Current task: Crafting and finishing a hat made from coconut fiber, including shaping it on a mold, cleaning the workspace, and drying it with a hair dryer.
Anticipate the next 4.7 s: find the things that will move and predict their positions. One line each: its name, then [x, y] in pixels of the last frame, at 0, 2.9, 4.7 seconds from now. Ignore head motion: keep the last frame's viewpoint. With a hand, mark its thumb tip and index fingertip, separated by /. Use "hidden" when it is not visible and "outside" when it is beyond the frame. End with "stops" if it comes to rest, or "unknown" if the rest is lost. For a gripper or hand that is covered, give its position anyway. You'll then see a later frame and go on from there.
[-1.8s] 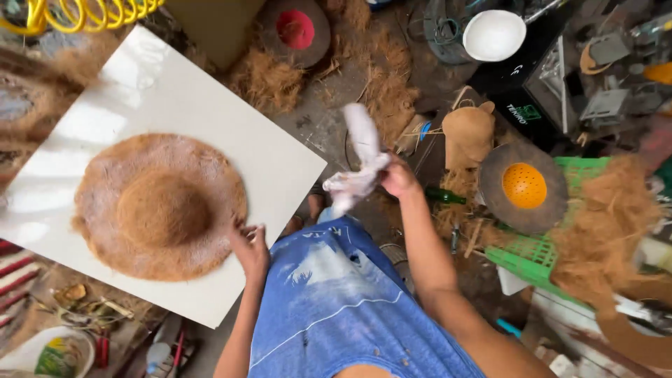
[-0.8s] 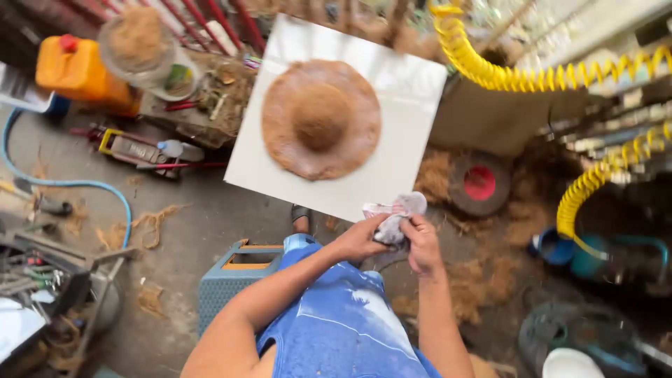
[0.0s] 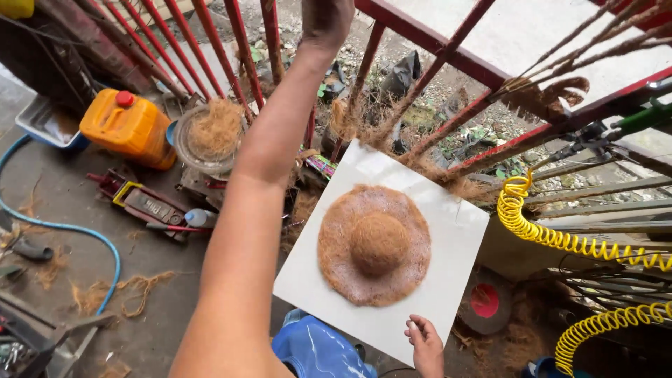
left hand: [335, 11]/outside outside [445, 338]/[433, 327]
right hand: [412, 323]/[410, 317] [447, 293]/[442, 285] outside

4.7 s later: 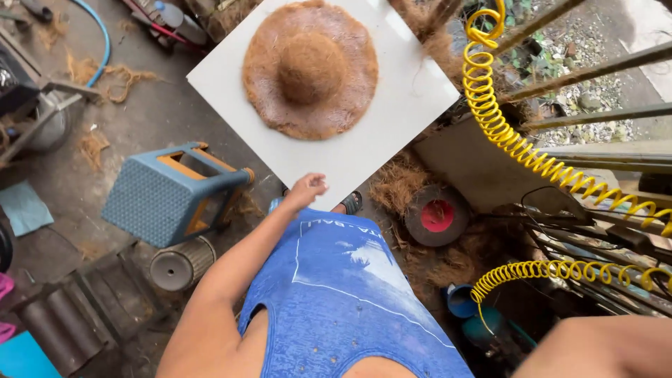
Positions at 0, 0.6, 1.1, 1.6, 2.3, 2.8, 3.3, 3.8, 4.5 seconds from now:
coconut fiber hat: [311, 69] [311, 69] [309, 72] [305, 72] [276, 73] [282, 74] [288, 76] [291, 74] [271, 53]
black hair dryer: hidden [370, 150] [312, 134] [300, 134] [343, 140] [326, 138] [337, 149] [337, 137] [354, 129]
left hand: [326, 187]/[324, 176] [250, 118]/[251, 131] [243, 101]/[260, 114] [258, 108]/[262, 112] [240, 104]/[218, 84] [299, 92]/[280, 40] [283, 104]/[301, 60] [305, 100]/[300, 45] [264, 77]/[265, 19]
right hand: outside [378, 176]/[367, 177] [318, 160]/[308, 162] [304, 158]/[293, 161] [344, 163]/[330, 168] [324, 164]/[320, 169] [333, 173]/[329, 178] [333, 160]/[330, 164] [350, 161]/[345, 163]

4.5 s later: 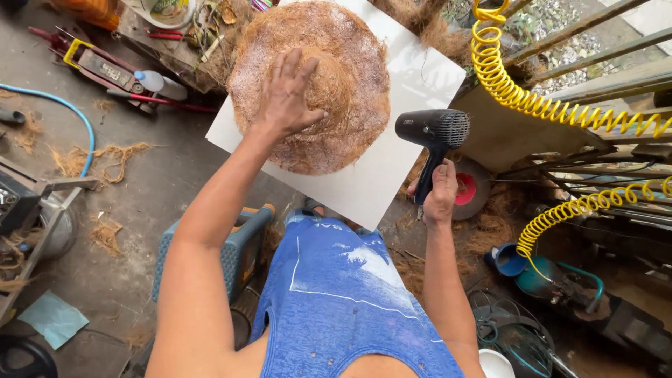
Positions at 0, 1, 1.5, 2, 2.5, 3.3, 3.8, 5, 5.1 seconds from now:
coconut fiber hat: [310, 88] [211, 56] [296, 121] [313, 119] [312, 116] [314, 120] [316, 120] [319, 101] [319, 101]
black hair dryer: [434, 134] [411, 150] [414, 143] [391, 175] [402, 161] [386, 149] [373, 157] [340, 164] [345, 164]
left hand: [325, 113]/[315, 59] [196, 44]/outside [312, 149]/[318, 104] [334, 140]/[324, 89] [345, 123]/[328, 82] [341, 140]/[338, 98] [346, 133]/[327, 93] [349, 123]/[338, 77] [348, 122]/[337, 77]
right hand: [443, 165]/[430, 168] [422, 184]/[409, 180] [426, 176]/[413, 172] [402, 199]/[395, 200] [409, 187]/[402, 185] [392, 168]/[385, 173] [383, 175]/[378, 179] [350, 182]/[346, 184] [356, 182]/[352, 184]

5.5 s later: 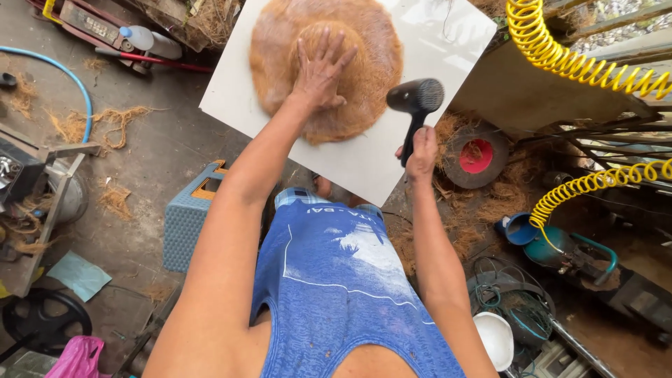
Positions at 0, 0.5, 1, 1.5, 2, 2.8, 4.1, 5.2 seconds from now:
coconut fiber hat: [326, 63] [328, 61] [332, 53] [335, 50] [336, 48] [336, 50] [335, 61] [340, 72]
black hair dryer: [417, 102] [399, 118] [425, 90] [416, 90] [411, 83] [404, 102] [402, 103] [422, 84]
left hand: [344, 104]/[357, 46] [357, 90]/[338, 34] [340, 98]/[352, 34] [330, 103]/[323, 67] [345, 135]/[344, 110] [373, 54]/[339, 8] [363, 68]/[337, 22] [360, 97]/[361, 45]
right hand: [424, 128]/[414, 131] [408, 142]/[399, 145] [431, 116]/[422, 124] [425, 113]/[414, 116] [427, 107]/[414, 111] [425, 119]/[419, 122] [421, 119]/[415, 123] [439, 103]/[432, 113]

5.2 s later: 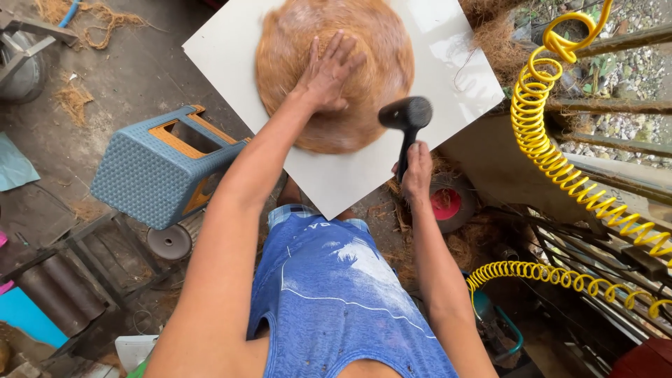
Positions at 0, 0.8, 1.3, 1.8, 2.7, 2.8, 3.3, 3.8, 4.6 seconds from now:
black hair dryer: [407, 119] [437, 78] [429, 65] [432, 42] [430, 107] [425, 103] [412, 43] [419, 94] [462, 183]
left hand: [344, 105]/[364, 54] [363, 92]/[342, 36] [362, 94]/[341, 41] [362, 96]/[341, 40] [350, 123]/[366, 59] [356, 117]/[365, 51] [360, 102]/[355, 48] [365, 108]/[378, 54] [362, 146]/[395, 110]
right hand: [415, 144]/[406, 150] [440, 108]/[431, 115] [434, 93]/[426, 101] [437, 71]/[429, 81] [433, 135]/[425, 137] [427, 130]/[420, 133] [406, 76]/[403, 74] [415, 121]/[407, 119] [450, 203]/[443, 194]

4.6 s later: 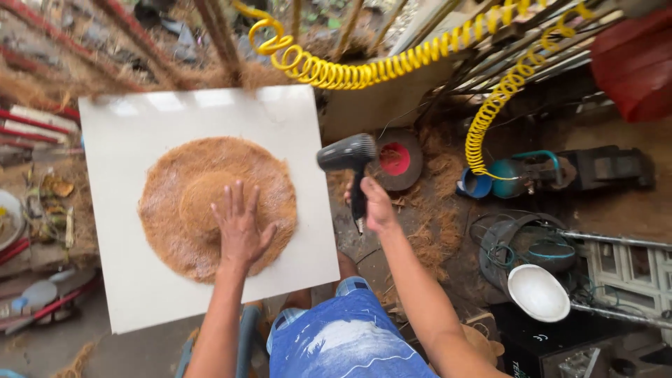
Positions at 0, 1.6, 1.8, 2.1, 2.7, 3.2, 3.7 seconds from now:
left hand: [276, 225]/[257, 186] [433, 224]/[422, 196] [368, 247]/[350, 223] [265, 264]/[242, 237] [245, 314]/[226, 287] [264, 367]/[273, 342] [260, 356]/[275, 338]

